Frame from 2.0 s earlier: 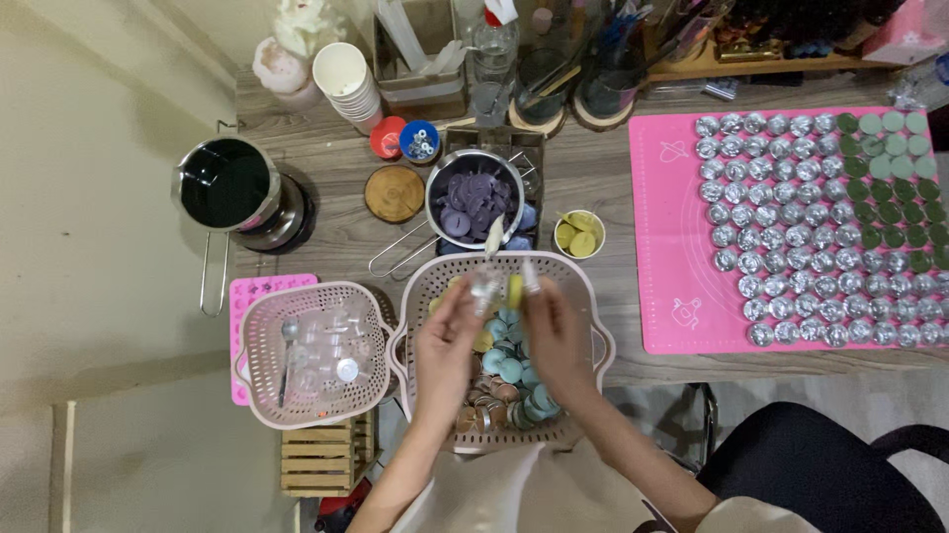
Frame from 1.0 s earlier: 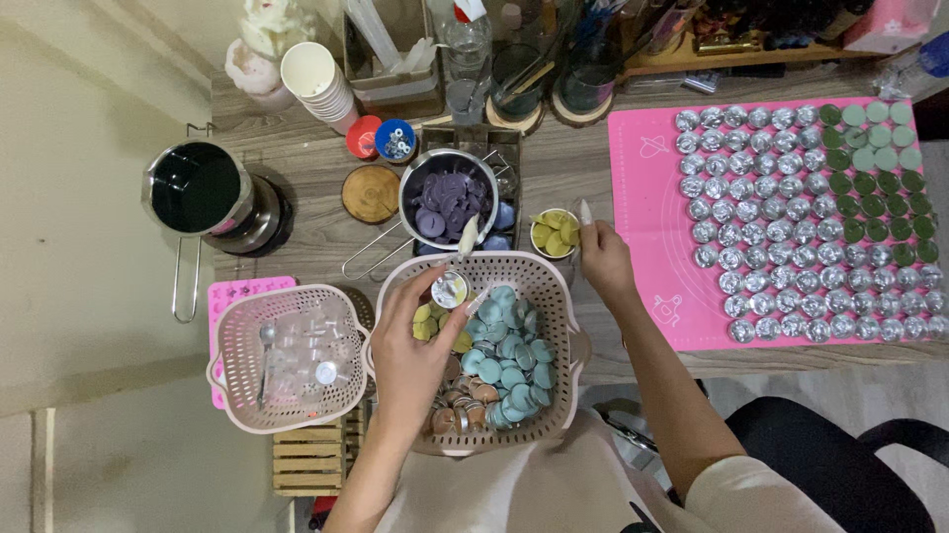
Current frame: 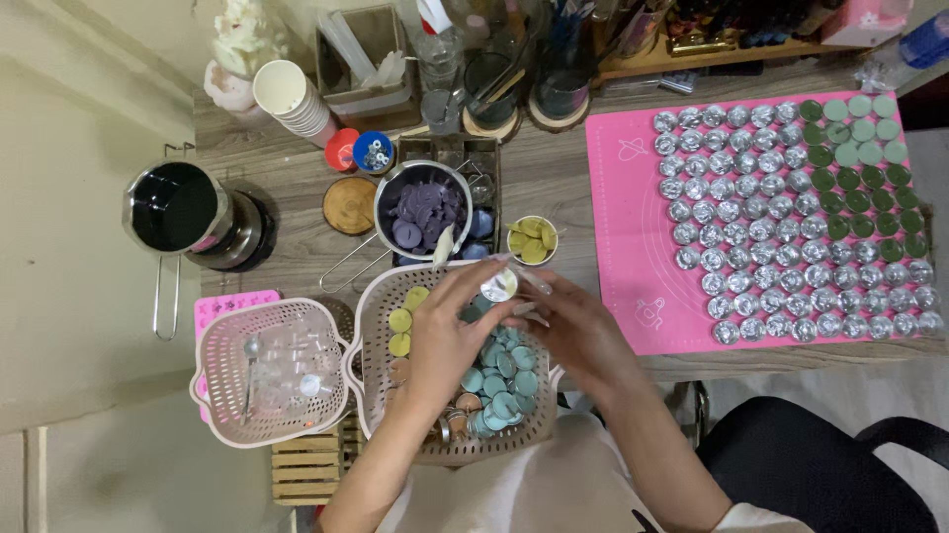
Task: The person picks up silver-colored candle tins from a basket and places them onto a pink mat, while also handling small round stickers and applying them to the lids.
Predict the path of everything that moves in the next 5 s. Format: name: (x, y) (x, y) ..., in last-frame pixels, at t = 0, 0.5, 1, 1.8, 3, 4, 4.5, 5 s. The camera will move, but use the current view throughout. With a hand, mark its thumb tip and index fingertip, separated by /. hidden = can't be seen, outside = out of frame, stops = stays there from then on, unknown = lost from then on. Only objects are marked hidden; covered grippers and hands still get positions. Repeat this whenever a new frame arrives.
silver candle tin: (500, 284) (489, 278) (496, 278) (526, 276) (519, 239) (511, 232) stops
left hand: (516, 306)/(501, 260) (507, 296)/(484, 256) (512, 298)/(490, 258) (547, 296)/(531, 254) (535, 250)/(517, 225) (527, 242)/(504, 217) (525, 239)/(501, 217) (529, 238)/(509, 215)
right hand: (544, 286)/(516, 271) (522, 280)/(501, 270) (527, 284)/(511, 273) (557, 281)/(540, 266) (556, 254)/(532, 257) (539, 241)/(521, 249) (538, 244)/(515, 246) (537, 243)/(516, 242)

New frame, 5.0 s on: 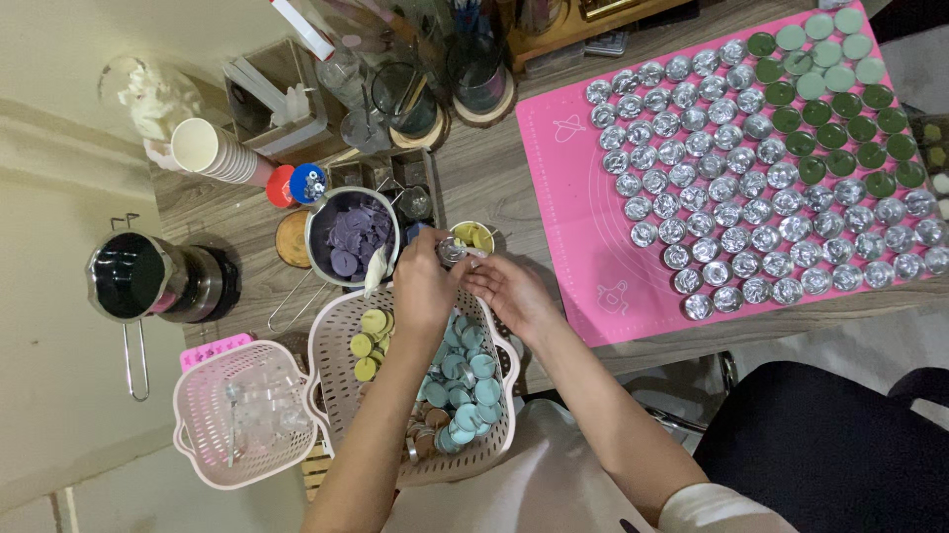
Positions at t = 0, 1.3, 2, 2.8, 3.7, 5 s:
silver candle tin: (451, 250) (456, 249) (457, 249) (414, 257) (625, 281) (644, 273)
left hand: (469, 259)/(443, 239) (472, 255)/(448, 233) (473, 257)/(450, 238) (393, 248)/(426, 241) (518, 295)/(513, 278) (468, 341)/(463, 324)
right hand: (490, 257)/(471, 259) (494, 251)/(479, 257) (490, 253)/(476, 255) (476, 249)/(478, 239) (626, 290)/(607, 292) (627, 284)/(623, 282)

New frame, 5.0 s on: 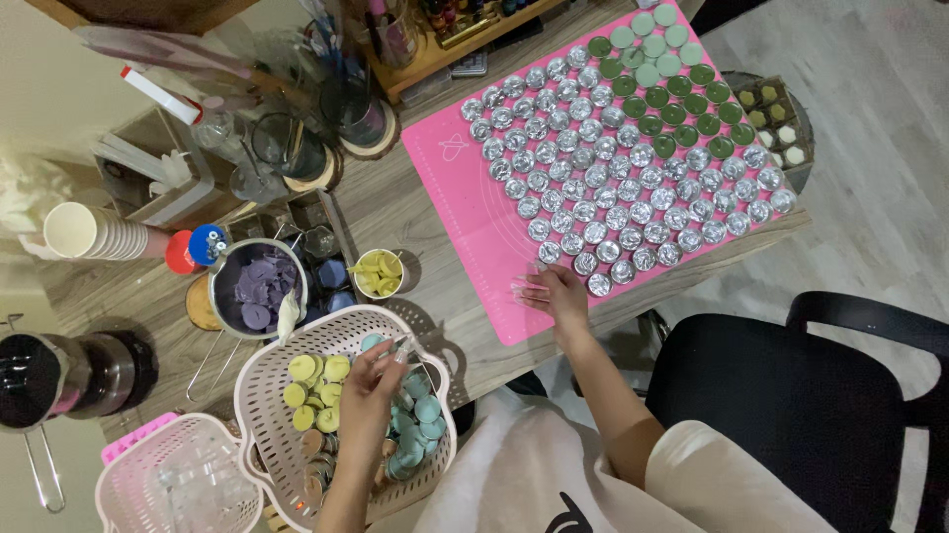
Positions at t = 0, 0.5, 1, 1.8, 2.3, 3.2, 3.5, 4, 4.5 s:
silver candle tin: hidden hidden hidden (326, 388) (311, 370) (322, 373) (321, 382) (318, 380) (312, 374)
yellow wax disc: hidden hidden hidden (326, 385) (313, 364) (324, 371) (320, 379) (318, 377) (314, 371)
left hand: (399, 361)/(393, 345) (314, 439)/(290, 435) (321, 401)/(294, 385) (306, 401)/(310, 385) (301, 395)/(332, 372) (299, 395)/(330, 373) (301, 386)/(327, 372) (304, 386)/(320, 355) (301, 385)/(311, 350)
right hand: (543, 272)/(541, 272) (540, 281)/(534, 283) (419, 320)/(417, 304) (347, 390)/(360, 385) (291, 390)/(315, 380) (326, 367)/(334, 365) (329, 391)/(337, 378) (327, 393)/(333, 381) (324, 376)/(326, 375)

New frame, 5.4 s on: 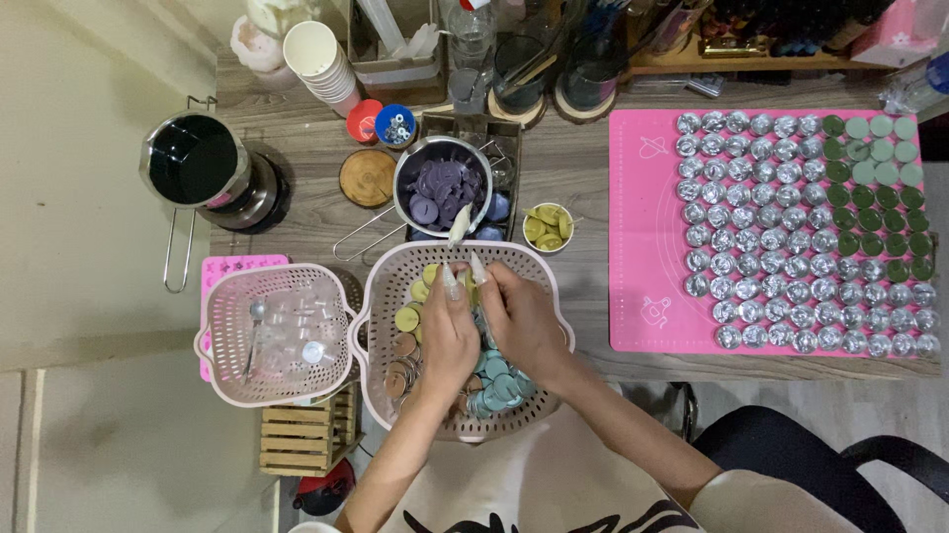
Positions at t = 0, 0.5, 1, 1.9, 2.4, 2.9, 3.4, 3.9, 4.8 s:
silver candle tin: (463, 286) (447, 282) (471, 281) (457, 269) (587, 320) (680, 331) (687, 322) (690, 315) (696, 316)
yellow wax disc: (467, 283) (530, 247) (539, 220) hidden hidden hidden hidden hidden hidden
left hand: (453, 279)/(466, 266) (429, 278)/(457, 272) (490, 301)/(465, 251) (441, 278)/(453, 260) (563, 304)/(589, 323) (625, 297)/(627, 314) (656, 287)/(644, 299) (676, 288)/(657, 299) (505, 299)/(498, 286)
right hand: (484, 281)/(482, 290) (551, 246)/(547, 260) (532, 231)/(543, 229) (545, 269)/(557, 231) (584, 344)/(604, 306) (661, 331)/(678, 349) (671, 326)/(678, 343) (681, 323)/(674, 333) (640, 308)/(657, 297)

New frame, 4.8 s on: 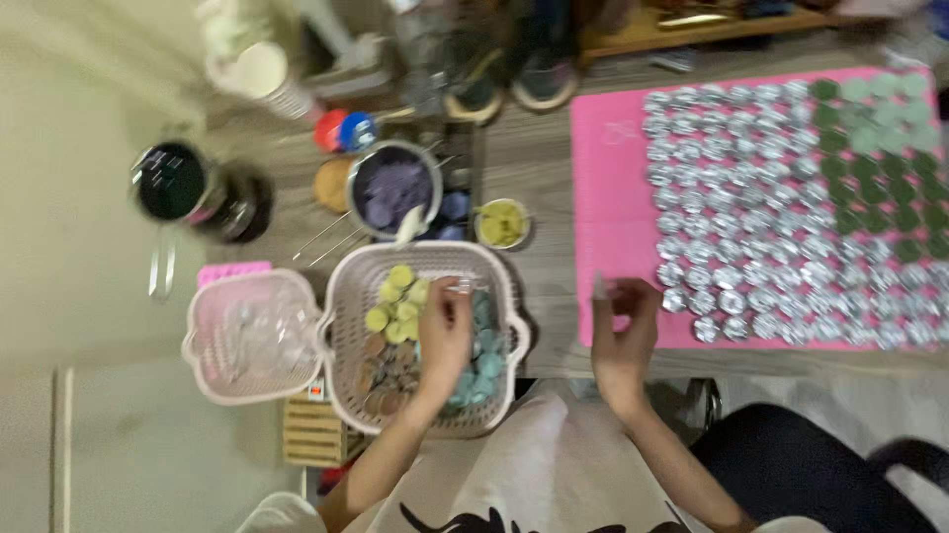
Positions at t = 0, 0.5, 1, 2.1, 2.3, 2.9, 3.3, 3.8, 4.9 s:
silver candle tin: hidden hidden hidden (304, 321) (288, 327) (208, 338) (191, 332) (206, 332) (219, 332)
yellow wax disc: hidden hidden hidden hidden hidden (433, 261) (385, 101) (525, 170) (525, 170)
white paper cup: (261, 70) (261, 70) (261, 70) (261, 70) (261, 70) (261, 70) (261, 70) (267, 97) (529, 109)
left hand: (463, 295)/(458, 282) (313, 356)/(311, 347) (292, 346)/(295, 335) (322, 339)/(315, 297) (311, 342)/(310, 302) (242, 340)/(252, 302) (240, 338)/(222, 300) (246, 341)/(227, 310) (220, 327)/(269, 308)
right hand: (598, 298)/(616, 286) (389, 290)/(407, 279) (398, 282)/(417, 278) (354, 313)/(339, 305) (332, 322)/(322, 323) (319, 290)/(324, 305) (269, 112)/(290, 112) (268, 96)/(272, 43) (510, 140)/(562, 77)

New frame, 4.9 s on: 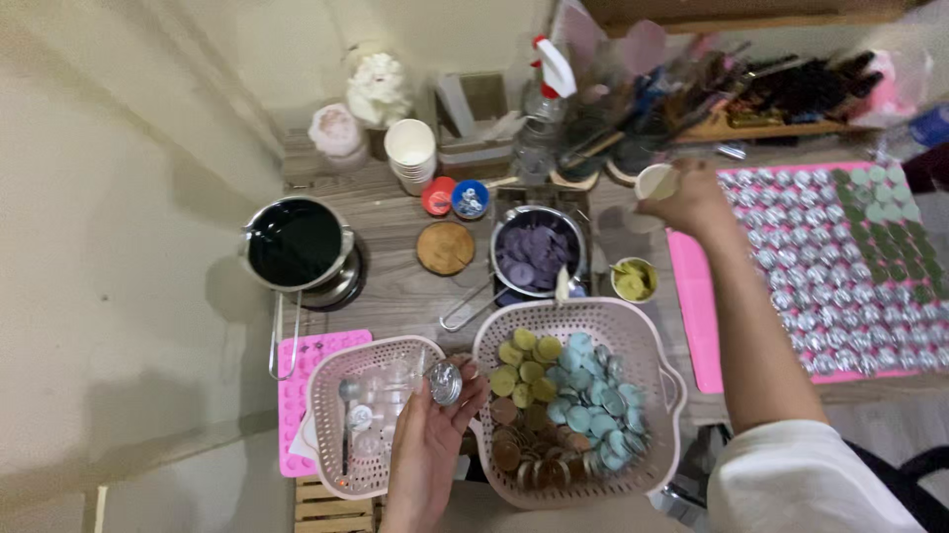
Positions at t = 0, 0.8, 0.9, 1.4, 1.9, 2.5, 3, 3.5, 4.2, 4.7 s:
silver candle tin: (443, 382) (673, 374) (734, 394) (752, 377) (754, 372) (768, 362) (792, 371) stops
white paper cup: (657, 185) (643, 228) stops
left hand: (417, 380)/(458, 360) (643, 377)/(650, 360) (712, 387)/(719, 376) (700, 334)/(682, 317) (528, 375)/(529, 376) (532, 348)/(506, 328) (544, 340)/(528, 334) (586, 349)/(602, 335) (577, 368)/(588, 356) (631, 381)/(613, 342)
right hand: (637, 210)/(679, 163) (688, 395)/(658, 393) (737, 409)/(706, 406) (756, 384)/(741, 390) (755, 386)/(740, 389) (758, 375)/(743, 387) (735, 373)/(726, 365) (640, 365)/(641, 364) (632, 359)/(630, 363) (645, 364)/(636, 384)

